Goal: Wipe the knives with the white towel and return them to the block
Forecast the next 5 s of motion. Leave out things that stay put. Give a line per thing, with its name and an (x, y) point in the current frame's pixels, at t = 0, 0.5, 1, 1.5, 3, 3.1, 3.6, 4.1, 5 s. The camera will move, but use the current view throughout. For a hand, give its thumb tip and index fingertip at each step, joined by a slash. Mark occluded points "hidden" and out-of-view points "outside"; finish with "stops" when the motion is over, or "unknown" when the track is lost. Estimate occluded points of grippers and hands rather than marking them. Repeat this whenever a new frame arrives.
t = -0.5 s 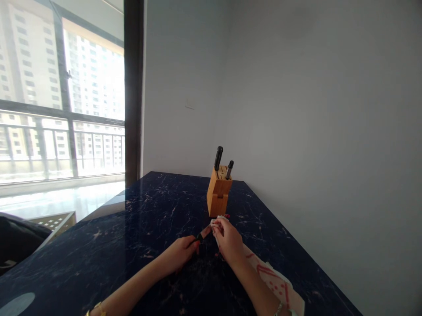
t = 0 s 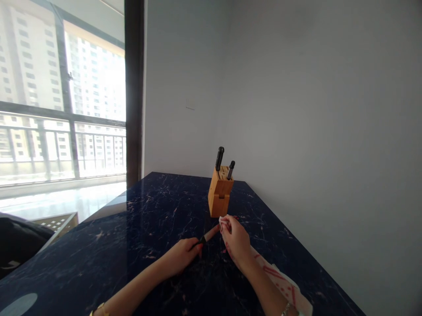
white towel with red pattern: (270, 274) (271, 272) (257, 273) (258, 273) (257, 272) (257, 273) (257, 271) (266, 272) (263, 273)
right hand: (223, 225)/(220, 221) (225, 224)/(223, 222) (209, 234)/(204, 232) (209, 236)/(205, 236) (209, 235)/(204, 234) (209, 235)/(204, 234) (213, 233)/(208, 232) (222, 226)/(219, 223) (219, 228)/(215, 226)

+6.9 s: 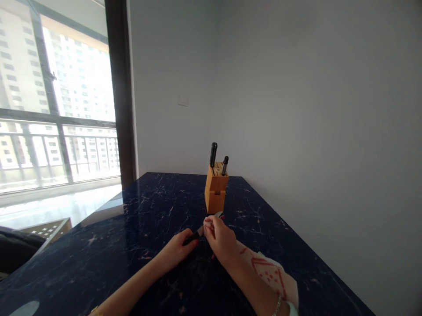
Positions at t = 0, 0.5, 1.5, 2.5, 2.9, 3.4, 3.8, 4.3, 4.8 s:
black-handled kitchen knife: (201, 231) (201, 231) (199, 227) (201, 230) (201, 227) (199, 223) (199, 223) (192, 218) (184, 216)
white towel with red pattern: (256, 266) (257, 267) (266, 264) (250, 265) stops
left hand: (199, 241)/(194, 245) (197, 241)/(194, 245) (196, 235)/(195, 241) (197, 240)/(195, 243) (198, 237)/(193, 244) (197, 232)/(192, 241) (197, 233)/(193, 241) (192, 227)/(192, 233) (188, 222)/(194, 216)
right hand: (210, 227)/(205, 221) (210, 227)/(207, 225) (223, 216)/(221, 213) (205, 231)/(200, 232) (204, 231)/(199, 231) (203, 230)/(198, 229) (203, 230)/(198, 230) (207, 229)/(203, 231) (194, 238)/(197, 227)

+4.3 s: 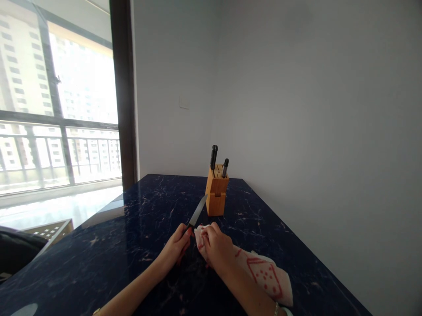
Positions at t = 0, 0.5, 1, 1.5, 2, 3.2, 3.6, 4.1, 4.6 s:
black-handled kitchen knife: (193, 220) (185, 218) (183, 220) (172, 217) (183, 221) (195, 232) stops
white towel with red pattern: (250, 267) (250, 266) (248, 266) (245, 264) (261, 270) (258, 271) (259, 272) (258, 273) (262, 273)
left hand: (192, 229)/(192, 236) (189, 224)/(194, 218) (184, 220)/(190, 215) (175, 217)/(179, 214) (186, 221)/(185, 215) (194, 232)/(198, 241) (194, 232)/(193, 249) stops
right hand: (208, 231)/(204, 233) (195, 240)/(197, 229) (206, 230)/(203, 225) (197, 244)/(192, 238) (219, 224)/(217, 223) (207, 226)/(207, 230) (208, 230)/(206, 233) (207, 229)/(205, 232) (211, 232)/(207, 231)

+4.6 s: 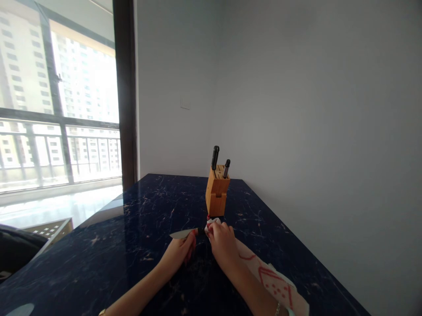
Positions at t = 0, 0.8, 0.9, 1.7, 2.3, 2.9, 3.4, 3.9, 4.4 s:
black-handled kitchen knife: (196, 232) (193, 231) (191, 228) (196, 222) (185, 222) (190, 224) (194, 225) stops
left hand: (195, 231)/(193, 250) (192, 227)/(189, 248) (189, 225)/(187, 245) (190, 222)/(193, 217) (180, 217)/(181, 212) (185, 220)/(187, 216) (190, 223)/(192, 219) stops
right hand: (212, 232)/(208, 231) (218, 229)/(215, 229) (224, 227)/(220, 227) (209, 229)/(206, 229) (223, 234)/(217, 228) (217, 223)/(216, 225) (209, 228)/(207, 230) (207, 229)/(206, 230) (209, 232)/(206, 231)

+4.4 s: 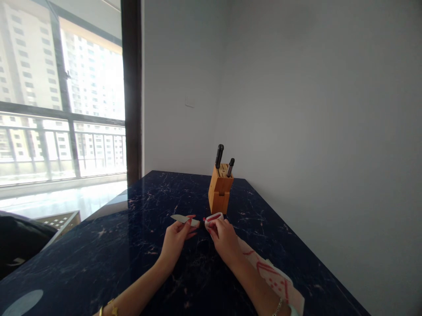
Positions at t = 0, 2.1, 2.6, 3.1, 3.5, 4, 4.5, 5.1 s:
black-handled kitchen knife: (197, 223) (196, 217) (260, 169) (240, 161) (230, 171) stops
white towel with red pattern: (260, 268) (246, 255) (237, 252) (236, 252) (235, 250) (236, 252) (234, 246) (217, 233)
left hand: (193, 220)/(194, 217) (188, 218)/(190, 213) (188, 218)/(194, 222) (186, 216)/(193, 221) (185, 215)/(192, 220) (184, 216)/(193, 222) (192, 231)/(195, 234) (185, 229)/(193, 226)
right hand: (212, 230)/(209, 229) (207, 223)/(205, 217) (272, 162)/(265, 165) (242, 148)/(242, 154) (231, 157)/(232, 166) (234, 202)/(236, 196) (223, 241)/(223, 238) (222, 234)/(209, 232)

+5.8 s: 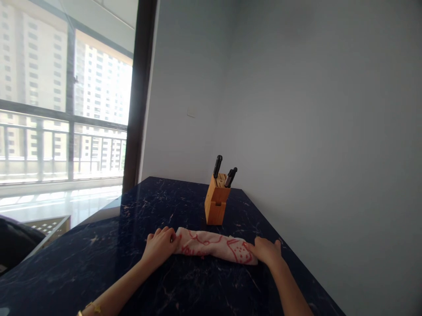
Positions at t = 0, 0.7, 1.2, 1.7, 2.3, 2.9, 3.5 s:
white towel with red pattern: (214, 245) (213, 245) (216, 244) (211, 242) (198, 239) (197, 240) (218, 234)
left hand: (177, 236)/(175, 243) (181, 230)/(185, 229) (189, 238)/(190, 231) (212, 285)/(217, 253) (208, 287)/(215, 255) (197, 245)/(195, 250) (197, 243)/(198, 241)
right hand: (247, 242)/(254, 248) (247, 238)/(251, 245) (247, 238)/(253, 245) (239, 224)/(242, 222) (170, 240)/(177, 225) (210, 231)/(215, 241) (230, 234)/(237, 241)

